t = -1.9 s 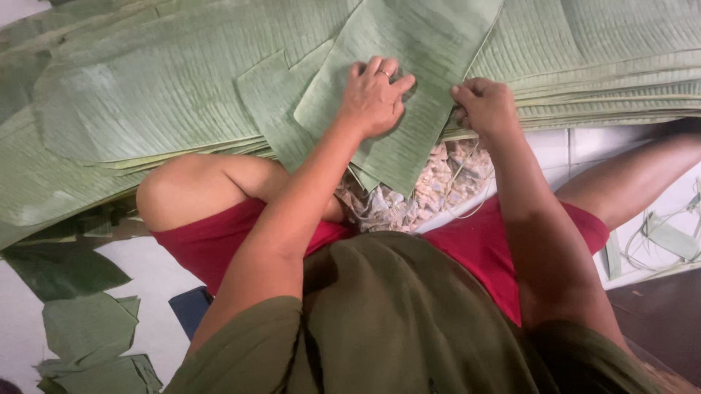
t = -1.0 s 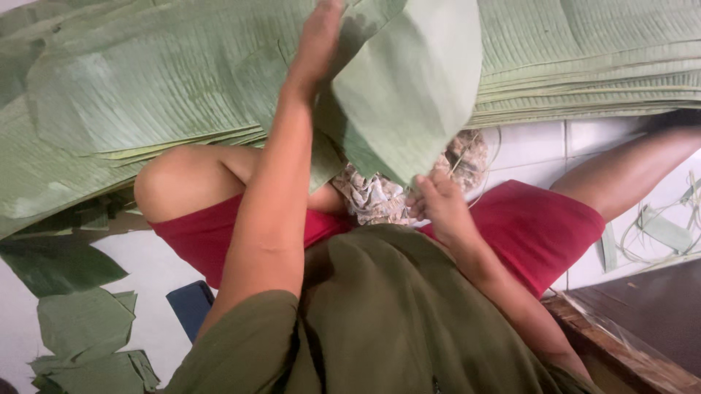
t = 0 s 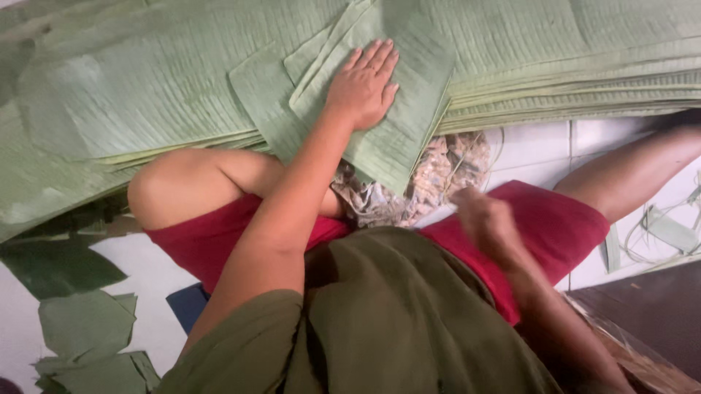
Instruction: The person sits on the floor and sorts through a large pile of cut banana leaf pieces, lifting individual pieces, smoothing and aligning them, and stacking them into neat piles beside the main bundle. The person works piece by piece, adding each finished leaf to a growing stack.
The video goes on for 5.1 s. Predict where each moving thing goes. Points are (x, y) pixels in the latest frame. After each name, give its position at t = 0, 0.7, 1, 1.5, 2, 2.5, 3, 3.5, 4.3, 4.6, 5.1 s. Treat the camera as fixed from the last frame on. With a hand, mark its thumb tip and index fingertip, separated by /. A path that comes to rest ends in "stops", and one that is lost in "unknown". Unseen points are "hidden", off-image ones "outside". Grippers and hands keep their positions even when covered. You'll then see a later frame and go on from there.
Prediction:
rounded banana leaf end piece: (383, 96) (378, 92) (413, 77) (412, 119) (419, 126) (413, 126) (372, 109) hidden hidden hidden hidden
narrow rectangular banana leaf piece: (268, 101) (268, 101) (268, 101) (268, 101) (268, 101) (268, 101) (298, 125) (299, 133) (28, 271) outside outside
left hand: (394, 85)/(393, 50) (404, 101)/(412, 81) (403, 100)/(406, 72) (407, 79)/(396, 43) (407, 82)/(396, 46) (391, 72)/(369, 24) (258, 90)/(244, 73) (279, 111)/(263, 110) (23, 276)/outside outside (159, 226)/(135, 214)
right hand: (471, 203)/(471, 201) (445, 87)/(454, 79) (469, 95)/(470, 98) (445, 163)/(439, 160) (583, 163)/(588, 145) (459, 139)/(458, 137) (410, 138)/(415, 131) (340, 166)/(344, 152) (390, 125)/(391, 98) (390, 126)/(392, 98) (392, 118)/(396, 96)

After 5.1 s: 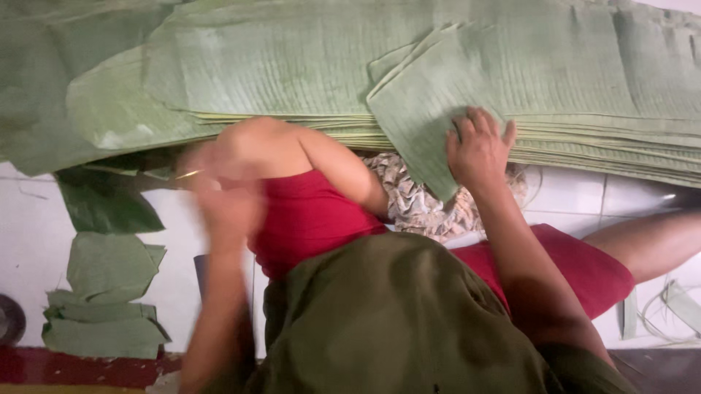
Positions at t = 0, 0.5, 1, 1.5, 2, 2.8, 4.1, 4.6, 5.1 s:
stack of square-cut banana leaf pieces: (436, 107) (442, 100) (445, 142) (524, 78) (442, 114) (409, 52) (420, 17) outside outside
left hand: (234, 175)/(219, 159) (411, 126)/(387, 112) (403, 145)/(386, 136) (428, 113)/(430, 88) (405, 129)/(409, 121) outside unknown
right hand: (453, 136)/(460, 118) (476, 96)/(499, 72) (483, 142)/(491, 128) (501, 122)/(515, 100) (476, 142)/(488, 131) (433, 88)/(444, 70) (434, 71)/(447, 56) (414, 86)/(420, 61) (418, 123)/(423, 96)

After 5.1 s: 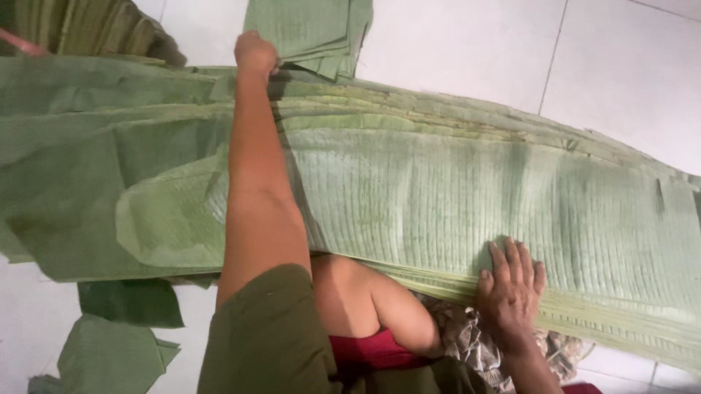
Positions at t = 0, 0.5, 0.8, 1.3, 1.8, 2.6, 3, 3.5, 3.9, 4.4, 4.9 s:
stack of square-cut banana leaf pieces: (301, 27) (302, 34) (303, 32) (308, 33) (310, 26) (326, 31) (295, 24) (302, 22) (301, 54) stops
long pale green banana leaf: (504, 208) (504, 208) (504, 208) (504, 208) (504, 208) (504, 208) (504, 208) (504, 208) (504, 208) (504, 208) (554, 230)
left hand: (267, 34)/(265, 23) (268, 41)/(263, 43) (282, 37)/(248, 27) (262, 24)/(245, 8) (268, 27)/(261, 13) (270, 3)/outside (253, 9)/(245, 0) (255, 11)/outside (276, 29)/outside (349, 61)/(352, 43) (456, 270)/(464, 252)
right hand: (487, 272)/(496, 244) (485, 271)/(496, 244) (485, 271)/(495, 244) (484, 272)/(494, 244) (483, 273)/(494, 245) (483, 272)/(494, 244) (483, 275)/(493, 247) (483, 276)/(493, 246) (483, 274)/(495, 244) (485, 272)/(494, 245) (547, 301)/(542, 286)

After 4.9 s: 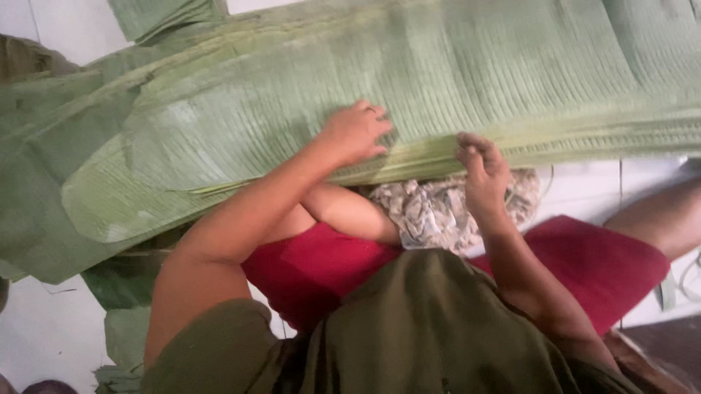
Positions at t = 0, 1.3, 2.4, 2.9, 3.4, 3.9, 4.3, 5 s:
long pale green banana leaf: (449, 77) (576, 93) (576, 116) (555, 100) (525, 79) (587, 107) (491, 95) (490, 81)
left hand: (381, 153)/(381, 134) (438, 171)/(441, 152) (426, 130)/(430, 104) (423, 110)/(423, 89) (448, 140)/(458, 121) (447, 136)/(445, 105) (379, 86)/(377, 68) (452, 140)/(462, 116)
right hand: (472, 147)/(466, 136) (496, 170)/(485, 168) (511, 202)/(504, 195) (455, 182)/(454, 177) (532, 145)/(521, 143) (597, 212)/(589, 212) (481, 199)/(477, 197) (520, 137)/(513, 136)

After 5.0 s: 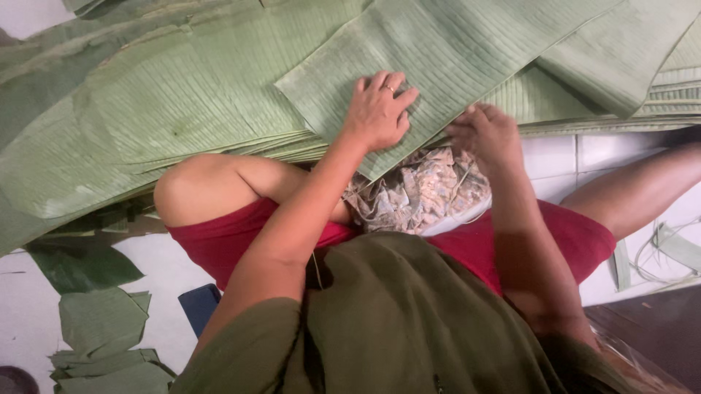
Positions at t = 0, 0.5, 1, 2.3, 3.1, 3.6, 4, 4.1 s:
long pale green banana leaf: (449, 60) (492, 48) (524, 84) (435, 66) (559, 94) (459, 70) (449, 63) (448, 62)
thin pale leaf fiber strip: hidden hidden hidden hidden (490, 210) (353, 254) stops
left hand: (403, 117)/(412, 93) (407, 110)/(405, 78) (403, 114)/(398, 79) (404, 110)/(411, 85) (406, 111)/(403, 81) (381, 89)/(383, 65) (406, 114)/(415, 91) (408, 114)/(416, 91)
right hand: (468, 113)/(463, 113) (477, 124)/(473, 125) (535, 190)/(532, 192) (471, 111)/(467, 117) (556, 204)/(545, 217) (386, 169)/(385, 171) (470, 111)/(464, 116) (469, 115)/(464, 122)

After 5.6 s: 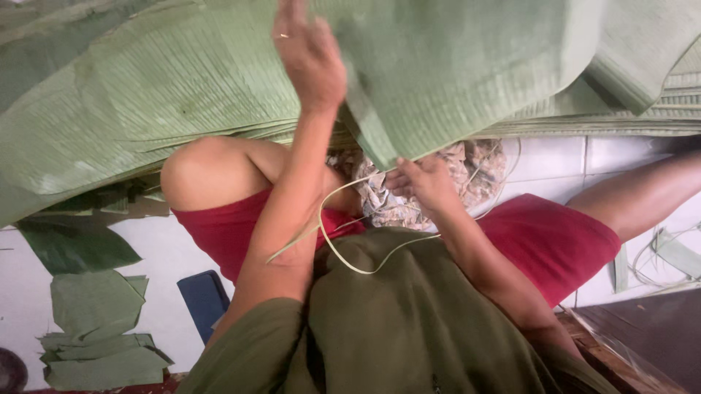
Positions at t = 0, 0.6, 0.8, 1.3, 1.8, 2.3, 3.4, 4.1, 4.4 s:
long pale green banana leaf: (460, 66) (446, 61) (446, 60) (617, 123) (416, 82) (398, 84) (392, 94) stops
thin pale leaf fiber strip: (350, 266) (372, 272) (374, 271) (376, 262) (371, 252) (376, 264) (393, 255) (494, 230) hidden
left hand: (331, 31)/(316, 2) (421, 108)/(429, 84) (420, 106)/(428, 83) (419, 106)/(422, 72) (318, 34)/outside (422, 106)/(430, 85) (415, 100)/(418, 61) (411, 89)/(412, 50) (340, 94)/(320, 85)
right hand: (401, 158)/(397, 170) (482, 99)/(476, 105) (478, 113)/(474, 117) (563, 191)/(558, 196) (411, 150)/(406, 161) (447, 123)/(438, 128) (447, 188)/(443, 176) (654, 187)/(656, 177) (698, 153)/outside

